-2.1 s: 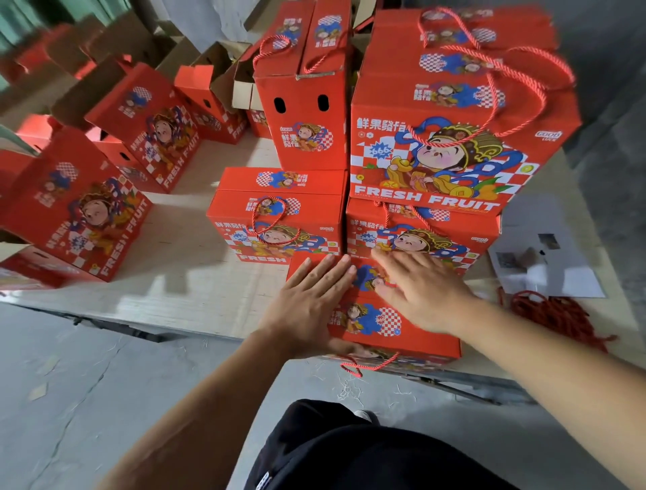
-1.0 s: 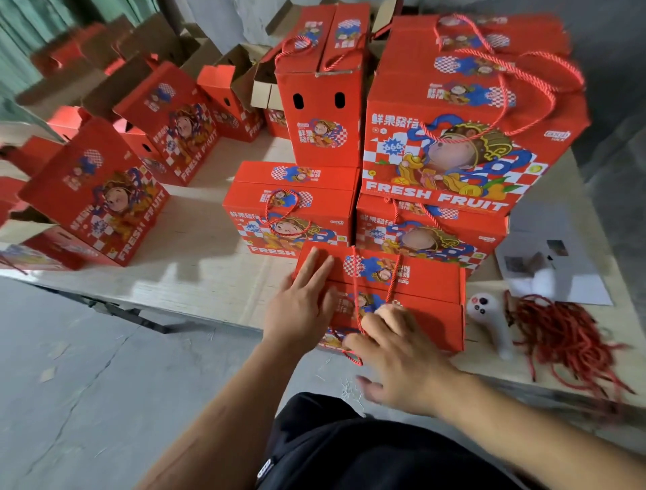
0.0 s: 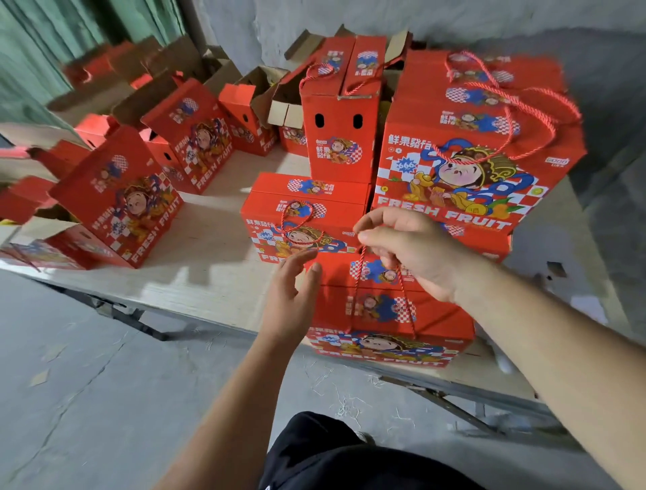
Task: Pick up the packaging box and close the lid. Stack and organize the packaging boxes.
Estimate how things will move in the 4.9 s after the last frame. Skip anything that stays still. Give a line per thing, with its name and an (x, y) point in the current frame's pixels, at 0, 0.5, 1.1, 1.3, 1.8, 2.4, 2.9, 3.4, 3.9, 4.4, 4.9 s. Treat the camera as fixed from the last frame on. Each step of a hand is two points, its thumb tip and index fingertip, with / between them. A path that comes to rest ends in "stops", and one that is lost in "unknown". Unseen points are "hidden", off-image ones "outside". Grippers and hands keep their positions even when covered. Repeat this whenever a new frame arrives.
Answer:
red fruit gift box with rope handles: (389, 308) (369, 295) (367, 277) (339, 224) (307, 160) (294, 145) (307, 122) stops
left hand: (315, 267)/(317, 255) (306, 284)/(297, 269) (295, 254)/(297, 229) (225, 177)/(232, 149) (223, 111)/(224, 110) (208, 137)/(204, 107) (493, 192)/(510, 182) outside outside outside (628, 46)/(623, 31)
right hand: (364, 235)/(359, 236) (362, 216)/(362, 226) (405, 252)/(436, 222) (373, 178)/(402, 146) (322, 122)/(345, 110) (249, 160)/(261, 124) (497, 204)/(507, 168) outside outside outside (626, 47)/(620, 30)

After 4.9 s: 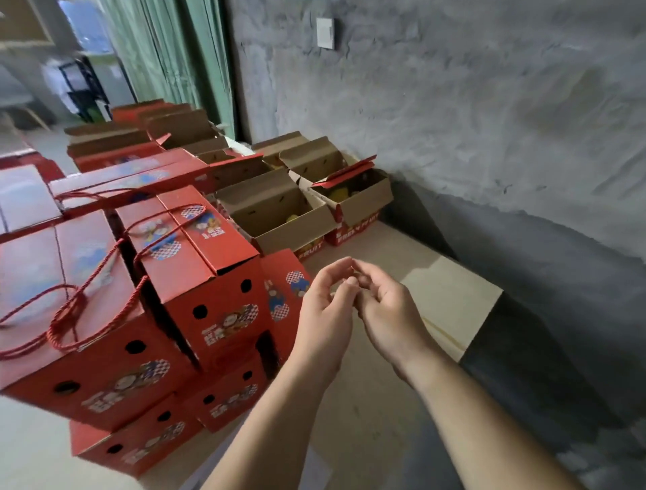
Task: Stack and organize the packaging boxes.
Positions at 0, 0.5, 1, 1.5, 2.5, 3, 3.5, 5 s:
red fruit gift box with rope handles: (275, 214) (275, 214) (289, 214) (342, 235) (400, 260) (436, 352) outside outside
left hand: (350, 282)/(356, 261) (322, 288)/(314, 266) (298, 279)/(288, 261) (299, 271)/(291, 262) (342, 287)/(340, 259) (322, 423)/(324, 358) unknown
right hand: (353, 283)/(346, 258) (320, 252)/(309, 240) (310, 240)/(293, 231) (325, 256)/(331, 258) (437, 245)/(426, 231) (471, 286)/(453, 263) outside outside

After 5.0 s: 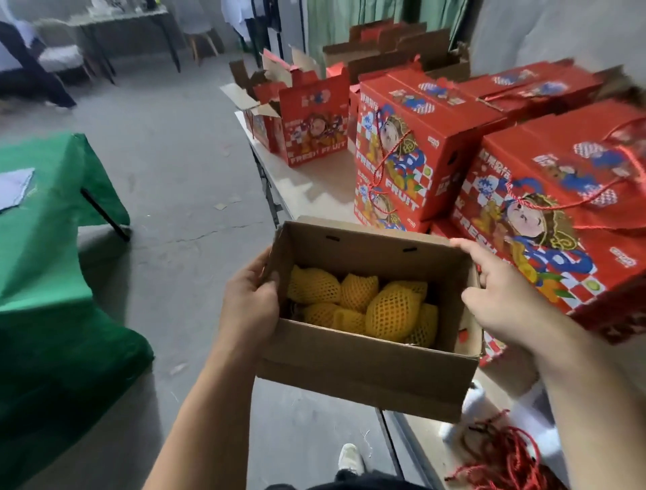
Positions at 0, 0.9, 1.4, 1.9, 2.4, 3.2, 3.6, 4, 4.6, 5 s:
red fruit gift box with rope handles: (371, 313) (362, 255) (353, 247) (357, 253) (347, 242) (351, 251) (354, 243) (357, 247) (351, 246) (349, 236)
left hand: (274, 274)/(283, 242) (336, 216)/(343, 216) (315, 178)/(326, 187) (350, 204)/(359, 208) (334, 213)/(345, 213) (329, 209)/(352, 203) (340, 203)/(349, 194) (327, 241)/(362, 216) (314, 257)/(340, 216) (335, 217)/(344, 196)
right hand: (469, 290)/(455, 235) (397, 296)/(419, 300) (386, 297)/(429, 299) (409, 276)/(404, 281) (397, 261)/(409, 242) (372, 327)/(392, 273) (384, 266)/(438, 274) (422, 240)/(420, 258) (420, 258)/(440, 241) (375, 246)/(413, 248)

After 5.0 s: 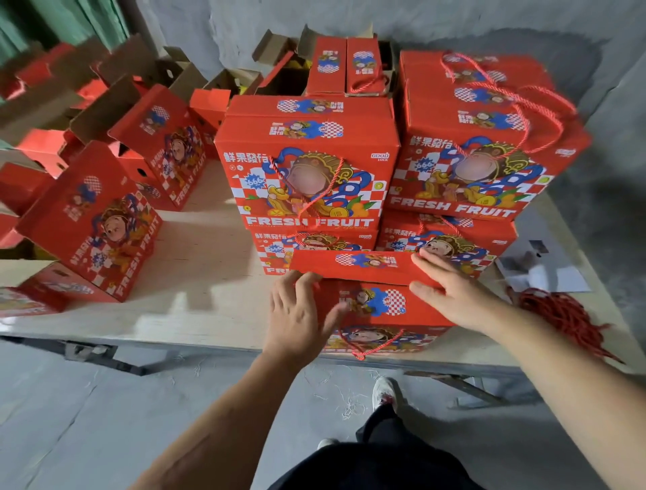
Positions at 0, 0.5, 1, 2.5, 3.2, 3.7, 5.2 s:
red fruit gift box with rope handles: (368, 303) (372, 300) (370, 299) (366, 302) (368, 301) (376, 299) (414, 311)
left hand: (345, 303)/(314, 275) (353, 274)/(322, 247) (338, 263)/(319, 239) (343, 303)/(328, 272) (360, 295)/(337, 266) (354, 293)/(340, 279) (407, 346)/(393, 280)
right hand: (410, 288)/(410, 257) (396, 276)/(401, 242) (394, 278)/(404, 241) (378, 325)/(398, 267) (414, 292)/(424, 275) (411, 306)/(475, 278) (388, 246)/(369, 238)

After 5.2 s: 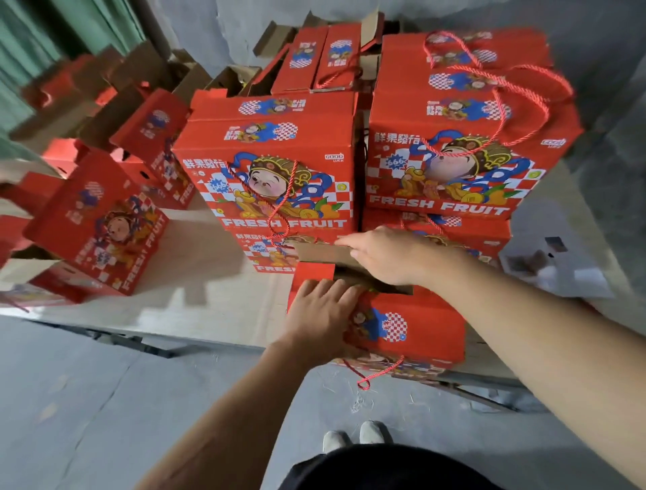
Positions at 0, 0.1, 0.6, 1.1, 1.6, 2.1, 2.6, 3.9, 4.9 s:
left hand: (369, 355)/(361, 284) (375, 346)/(361, 277) (375, 352)/(351, 296) (342, 286)/(330, 257) (346, 297)/(334, 255) (345, 299)/(342, 260) (354, 302)/(342, 260) (357, 309)/(336, 303) (327, 291)/(308, 287)
right hand: (350, 251)/(336, 241) (357, 259)/(351, 245) (385, 315)/(376, 267) (387, 296)/(376, 260) (381, 310)/(376, 265) (380, 309)/(374, 262) (387, 311)/(377, 269) (406, 312)/(402, 304) (406, 302)/(435, 255)

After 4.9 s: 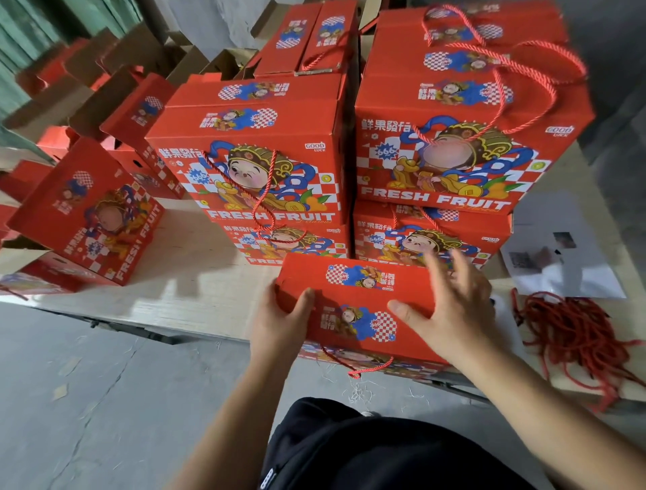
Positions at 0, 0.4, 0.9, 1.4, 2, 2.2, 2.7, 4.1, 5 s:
red fruit gift box with rope handles: (365, 313) (347, 307) (374, 308) (381, 312) (370, 320) (374, 320) (364, 303) (361, 312) (412, 272)
left hand: (311, 288)/(293, 283) (275, 288)/(262, 284) (326, 300)/(302, 277) (365, 318)/(341, 289) (383, 365)/(341, 290) (381, 364)/(345, 288) (337, 327)/(322, 272) (305, 277)/(317, 293) (288, 246)/(299, 234)
right hand: (392, 302)/(427, 252) (382, 276)/(415, 231) (402, 294)/(425, 274) (392, 363)/(414, 292) (384, 343)/(393, 259) (400, 310)/(403, 256) (381, 336)/(390, 283) (340, 283)/(343, 282) (369, 87)/(414, 116)

